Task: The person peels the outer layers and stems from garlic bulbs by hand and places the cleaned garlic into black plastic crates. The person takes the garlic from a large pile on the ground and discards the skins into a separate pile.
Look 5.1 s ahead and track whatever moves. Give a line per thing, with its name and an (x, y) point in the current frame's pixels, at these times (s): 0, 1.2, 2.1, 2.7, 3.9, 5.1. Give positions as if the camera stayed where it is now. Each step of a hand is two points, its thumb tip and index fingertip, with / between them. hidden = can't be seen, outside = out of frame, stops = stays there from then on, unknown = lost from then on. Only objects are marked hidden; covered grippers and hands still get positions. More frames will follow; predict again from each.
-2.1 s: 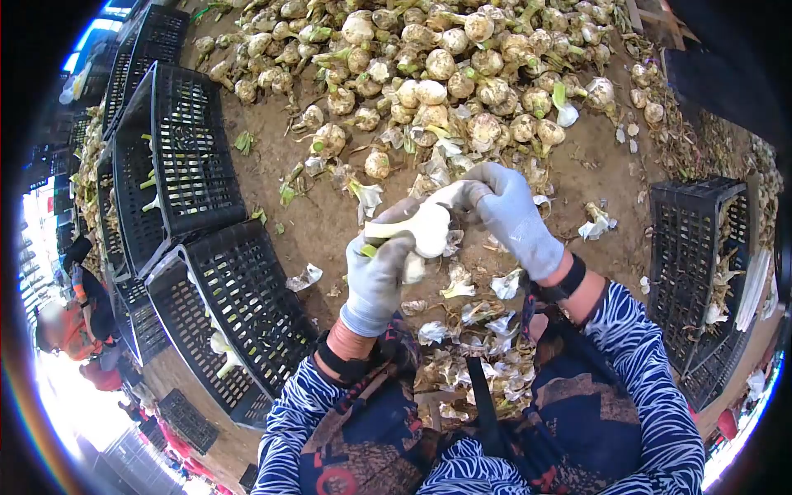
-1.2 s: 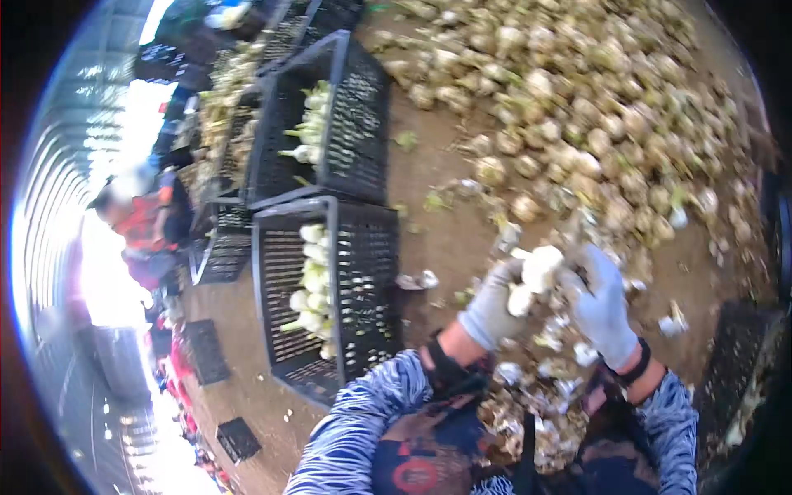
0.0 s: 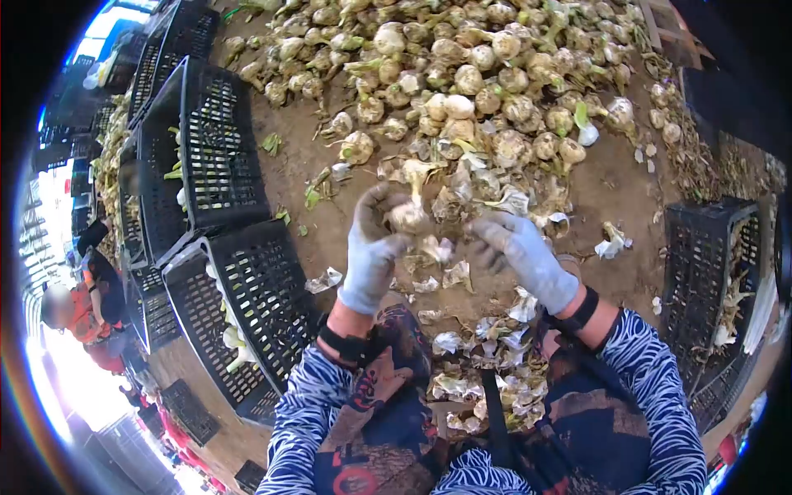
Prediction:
garlic bulb with stem: (408, 215) (466, 247) (461, 250) (446, 240) (454, 258) (449, 264)
left hand: (412, 235)/(389, 186) (480, 271)/(452, 232) (466, 268)/(451, 235) (440, 234)/(438, 216) (432, 270)/(452, 233) (437, 276)/(445, 231)
right hand: (476, 232)/(467, 233) (479, 235)/(468, 240) (478, 238)/(470, 235) (475, 253)/(464, 238) (480, 244)/(467, 239) (479, 264)/(476, 245)

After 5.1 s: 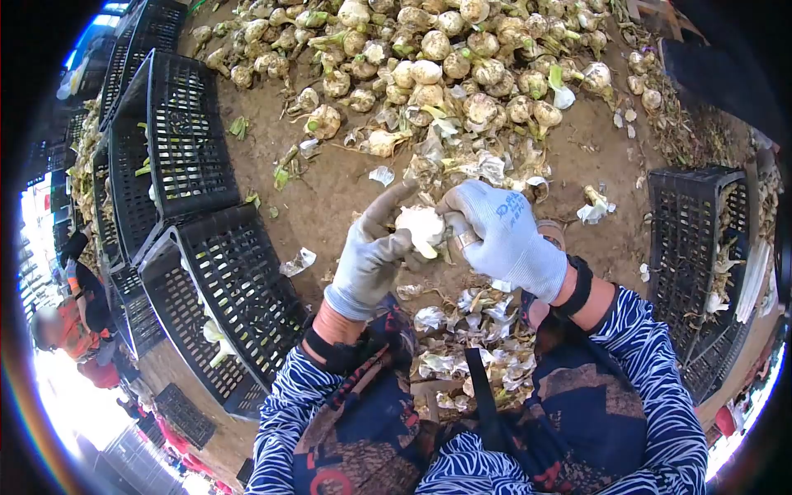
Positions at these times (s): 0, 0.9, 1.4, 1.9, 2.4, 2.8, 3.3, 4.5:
garlic bulb with stem: (421, 228) (450, 232) (454, 237) (453, 223) (457, 231) (455, 229) (450, 217) (440, 217)
left hand: (407, 240)/(415, 195) (436, 239)/(431, 208) (431, 234)/(434, 217) (421, 221)/(423, 199) (426, 235)/(432, 213) (422, 211)/(431, 209) (432, 227)/(429, 188) (450, 240)/(447, 211)
right hand: (453, 227)/(449, 206) (457, 244)/(448, 206) (466, 247)/(452, 213) (461, 241)/(449, 207) (465, 250)/(449, 213) (460, 243)/(447, 205) (475, 228)/(449, 195) (467, 208)/(459, 199)

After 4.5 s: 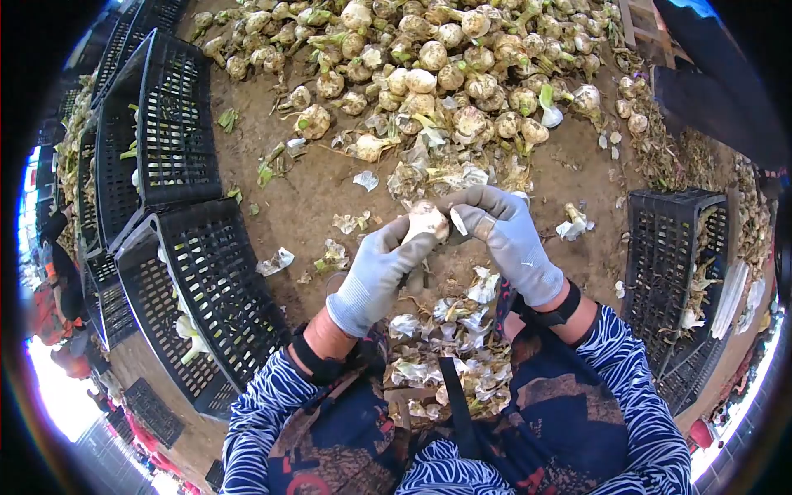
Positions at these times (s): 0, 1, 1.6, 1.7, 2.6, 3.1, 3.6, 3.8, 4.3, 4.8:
garlic bulb with stem: (426, 224) (430, 242) (429, 227) (427, 226) (423, 227) (441, 245) (423, 223) (426, 230) (421, 238) (413, 231)
left hand: (434, 247)/(431, 219) (426, 265)/(418, 220) (428, 243)/(414, 202) (426, 239)/(412, 203) (419, 231)/(413, 202) (445, 251)/(435, 221) (425, 236)/(407, 198) (422, 244)/(405, 200) (422, 262)/(406, 202) (415, 253)/(400, 202)
right hand: (454, 216)/(445, 208) (460, 237)/(454, 219) (452, 226)/(446, 210) (450, 223)/(444, 212) (449, 195)/(444, 193) (430, 174)/(429, 170) (438, 204)/(442, 213) (449, 199)/(443, 218) (441, 226)/(438, 230) (429, 240)/(430, 216)

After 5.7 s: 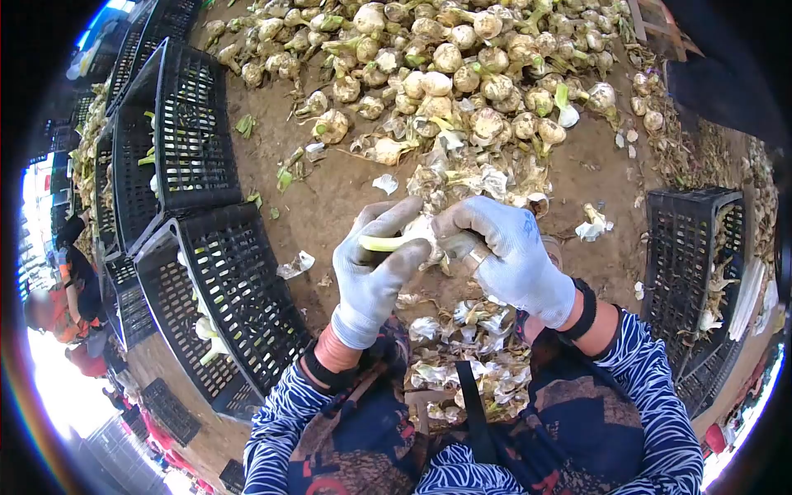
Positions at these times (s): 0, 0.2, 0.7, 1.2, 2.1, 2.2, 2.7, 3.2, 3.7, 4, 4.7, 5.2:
garlic bulb with stem: (421, 238) (414, 235) (403, 225) (403, 226) (381, 227) (392, 234) (390, 208) (383, 214) (346, 226) (361, 230) (406, 214) (416, 229)
left hand: (422, 247)/(413, 203) (392, 233)/(400, 198) (401, 237)/(387, 198) (386, 236)/(381, 189) (349, 215)/(374, 203) (367, 218)/(389, 211) (359, 199)/(372, 187) (353, 207)/(373, 196) (328, 208)/(358, 196) (343, 201)/(380, 194) (395, 188)/(411, 181) (443, 227)/(403, 156)
right hand: (447, 240)/(444, 226) (454, 225)/(453, 217) (424, 225)/(420, 204) (450, 207)/(443, 201) (409, 275)/(407, 247) (406, 251)/(403, 222) (395, 226)/(417, 197) (413, 221)/(409, 201) (393, 315)/(390, 292) (399, 232)/(398, 214) (425, 144)/(405, 153) (426, 158)/(408, 172)

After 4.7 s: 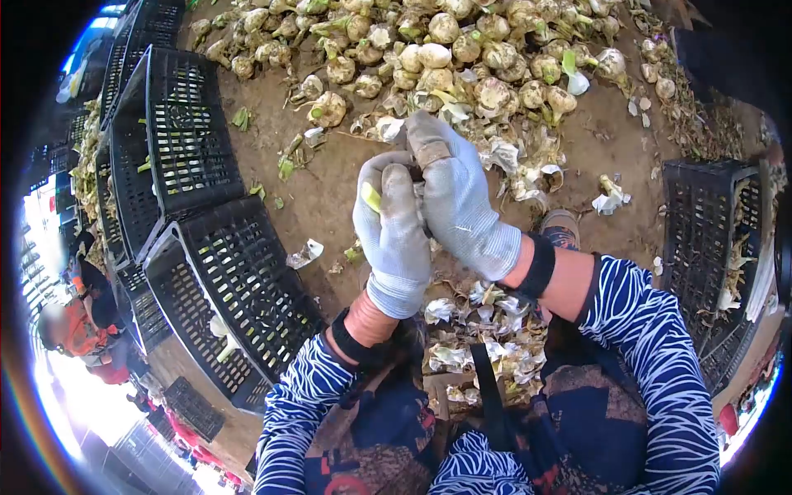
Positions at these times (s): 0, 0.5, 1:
garlic bulb with stem: (408, 196) (420, 212) (388, 215)
left hand: (393, 169)/(412, 160) (449, 209)/(399, 132) (342, 191)/(355, 129)
right hand: (423, 117)/(402, 129) (425, 133)/(408, 149) (445, 155)/(430, 178)

